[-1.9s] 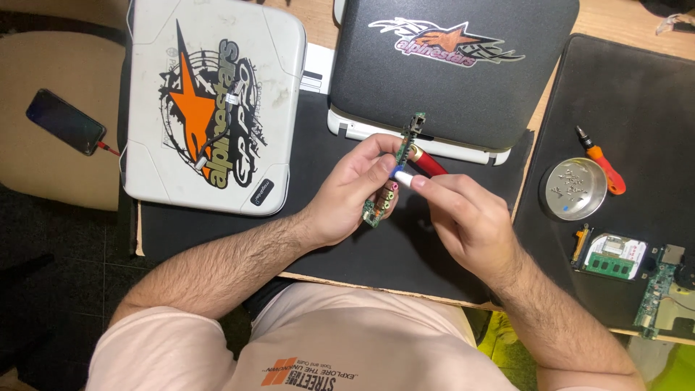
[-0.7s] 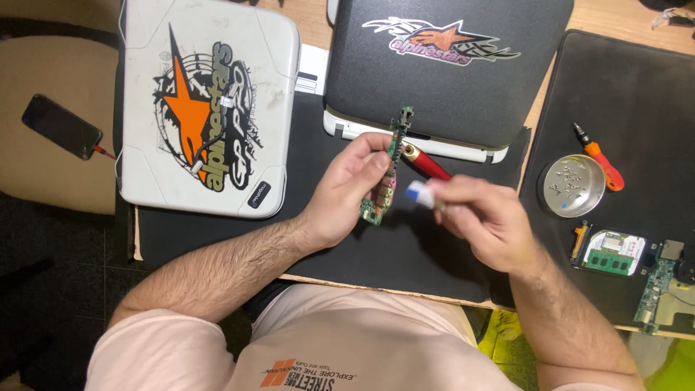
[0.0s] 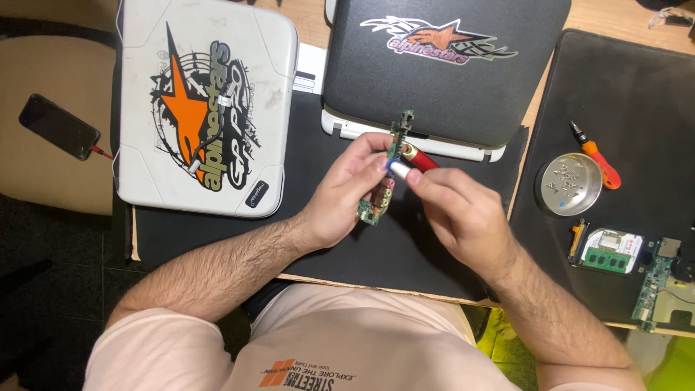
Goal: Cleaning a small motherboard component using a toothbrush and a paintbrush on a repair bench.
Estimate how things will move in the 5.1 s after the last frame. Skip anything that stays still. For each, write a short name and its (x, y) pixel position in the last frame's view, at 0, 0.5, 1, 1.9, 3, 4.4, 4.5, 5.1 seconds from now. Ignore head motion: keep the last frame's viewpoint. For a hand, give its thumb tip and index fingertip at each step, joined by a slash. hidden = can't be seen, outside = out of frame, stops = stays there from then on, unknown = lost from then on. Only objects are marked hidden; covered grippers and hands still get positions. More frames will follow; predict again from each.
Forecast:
small green L-shaped circuit board: (391, 165) (390, 166) (404, 168) (403, 170) (406, 170) (405, 171) (405, 172) (401, 165)
pink and white toothbrush: (421, 184) (445, 197) (435, 181) (434, 187) (439, 188) (438, 186) (437, 187) (427, 187)
left hand: (380, 160)/(395, 149) (380, 160)/(394, 148) (393, 175)/(413, 139) (395, 175)/(412, 137) (396, 176)/(411, 137) (398, 174)/(412, 135) (399, 177)/(413, 137) (393, 173)/(404, 132)
right hand: (425, 190)/(406, 180) (451, 201)/(434, 188) (433, 186)/(423, 171) (432, 191)/(431, 172) (438, 193)/(442, 171) (432, 184)/(431, 167) (427, 185)/(428, 169) (421, 186)/(413, 166)

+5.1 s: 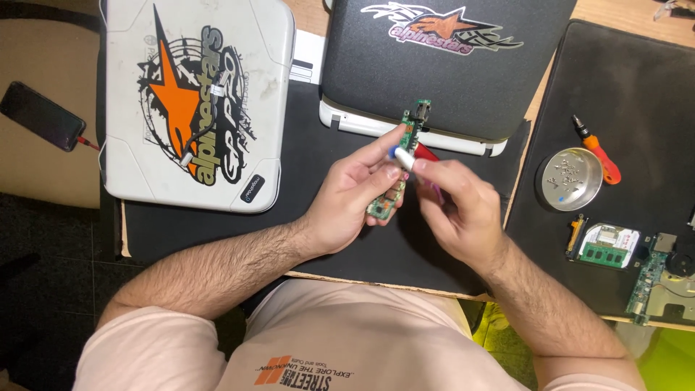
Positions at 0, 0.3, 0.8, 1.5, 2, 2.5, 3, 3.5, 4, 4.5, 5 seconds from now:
small green L-shaped circuit board: (403, 159) (395, 147) (378, 139) (397, 166) (410, 181) (413, 183) (410, 175) (407, 174) (399, 164) (422, 173) (447, 175)
pink and white toothbrush: (430, 181) (427, 203) (428, 200) (436, 243) stops
red-handled paintbrush: (427, 155) (427, 155) (427, 155) (548, 201) (557, 243) (570, 227) (556, 240) (585, 245) (490, 170) (492, 183) (492, 183)
left hand: (395, 167)/(406, 125) (387, 158)/(394, 115) (370, 137)/(390, 117) (389, 154)/(409, 161) (394, 173)/(414, 168) (398, 179)/(415, 165) (392, 171)/(409, 151) (392, 166)/(411, 150) (391, 170)/(400, 140) (418, 211)/(426, 148) (413, 204)/(418, 153)
right hand: (423, 180)/(416, 160) (428, 205)/(410, 177) (418, 202)/(419, 190) (503, 196)/(498, 178) (485, 235)/(482, 224) (500, 208)/(498, 203) (494, 220)/(488, 215) (471, 200)/(471, 200) (465, 176)/(477, 145) (452, 174)/(453, 139) (479, 159)/(478, 150)

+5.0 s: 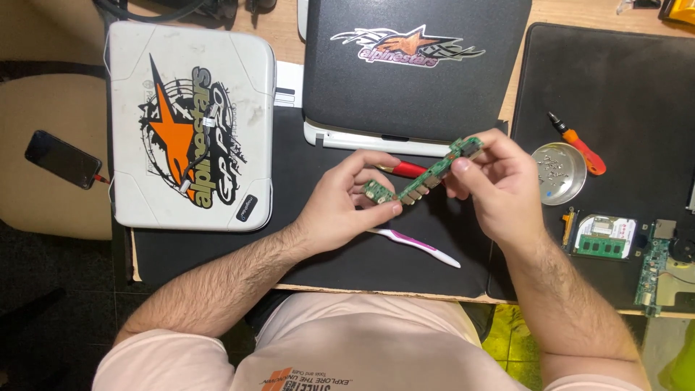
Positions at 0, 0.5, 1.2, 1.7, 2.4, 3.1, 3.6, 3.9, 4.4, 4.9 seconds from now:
small green L-shaped circuit board: (427, 178) (433, 174) (388, 179) (374, 181) (386, 174) (438, 179) (399, 111) (395, 103) (413, 115) (392, 103)
pink and white toothbrush: (408, 240) (408, 240) (408, 240) (392, 236) (440, 196) (516, 164) (452, 182) (421, 185) (409, 182) (407, 181)
left hand: (397, 208)/(398, 160) (395, 199)/(398, 169) (373, 164)/(376, 123) (365, 168)/(371, 132) (364, 171)/(365, 141) (400, 218)/(402, 200) (378, 173)/(377, 148) (373, 165)/(373, 148) (378, 167)/(380, 155) (367, 161)/(368, 144)
right hand: (455, 161)/(455, 152) (458, 154)/(460, 142) (405, 215)/(392, 215) (394, 246)/(401, 230) (406, 205)/(414, 183) (469, 166)/(493, 140) (453, 181)/(458, 169) (418, 191)/(424, 168) (410, 190)/(407, 180) (407, 188)/(404, 181)

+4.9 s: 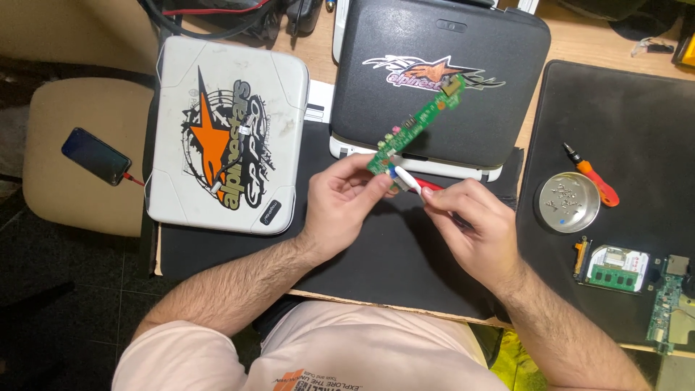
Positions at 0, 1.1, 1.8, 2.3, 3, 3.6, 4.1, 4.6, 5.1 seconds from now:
small green L-shaped circuit board: (416, 125) (418, 126) (411, 121) (430, 137) (424, 133) (418, 129) (428, 139) (428, 139) (417, 125)
left hand: (389, 177)/(390, 162) (389, 179)/(387, 165) (385, 176)/(383, 163) (396, 188)/(394, 177) (394, 184)/(391, 172) (392, 182)/(389, 169) (399, 190)/(397, 179) (399, 189)/(396, 179) (390, 177)/(387, 165)

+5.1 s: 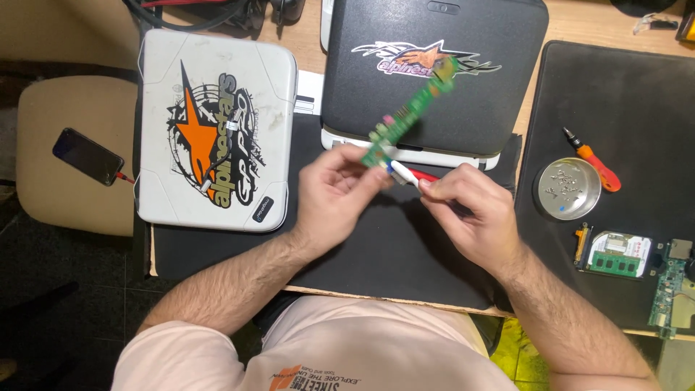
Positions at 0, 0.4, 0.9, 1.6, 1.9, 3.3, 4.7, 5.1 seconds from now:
small green L-shaped circuit board: (410, 114) (391, 98) (391, 97) (439, 147) (432, 141) (431, 141) (409, 117) (447, 179)
pink and white toothbrush: (426, 189) (408, 215) (421, 221) stops
red-handled paintbrush: (429, 178) (429, 178) (437, 192) (514, 196) (493, 193) (492, 194) (453, 201) (435, 209)
left hand: (383, 170)/(380, 157) (368, 155)/(364, 141) (360, 153)/(362, 136) (400, 193)/(400, 178) (393, 186)/(393, 167) (389, 184)/(392, 166) (378, 171)/(380, 158) (395, 183)/(404, 180)
right hand: (421, 193)/(423, 193) (405, 217)/(400, 213) (439, 199)/(436, 182) (500, 198)/(549, 183) (470, 193)/(480, 190) (462, 198)/(474, 193) (443, 207)/(450, 190) (509, 179)/(491, 132)

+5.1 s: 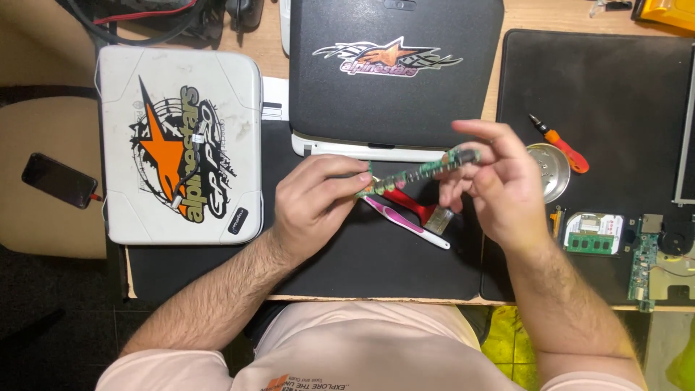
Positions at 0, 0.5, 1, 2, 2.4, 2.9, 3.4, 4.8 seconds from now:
small green L-shaped circuit board: (418, 174) (397, 219) (372, 216) (310, 184) (344, 195) (339, 189) (357, 213) (385, 206)
pink and white toothbrush: (401, 219) (401, 219) (401, 219) (421, 186) (437, 168) (476, 186) (465, 169) (481, 147)
left hand: (367, 181)/(375, 178) (334, 237)/(396, 206) (384, 210)/(388, 176) (308, 163)/(310, 155) (351, 180)/(354, 155) (341, 164)/(353, 134) (373, 193)/(390, 165) (379, 213)/(406, 185)
right hand: (478, 169)/(459, 122) (445, 175)/(427, 173) (412, 198)/(403, 168) (420, 199)/(431, 185) (451, 184)/(458, 168) (505, 179)/(524, 165) (451, 176)/(469, 133) (479, 141)/(495, 123)

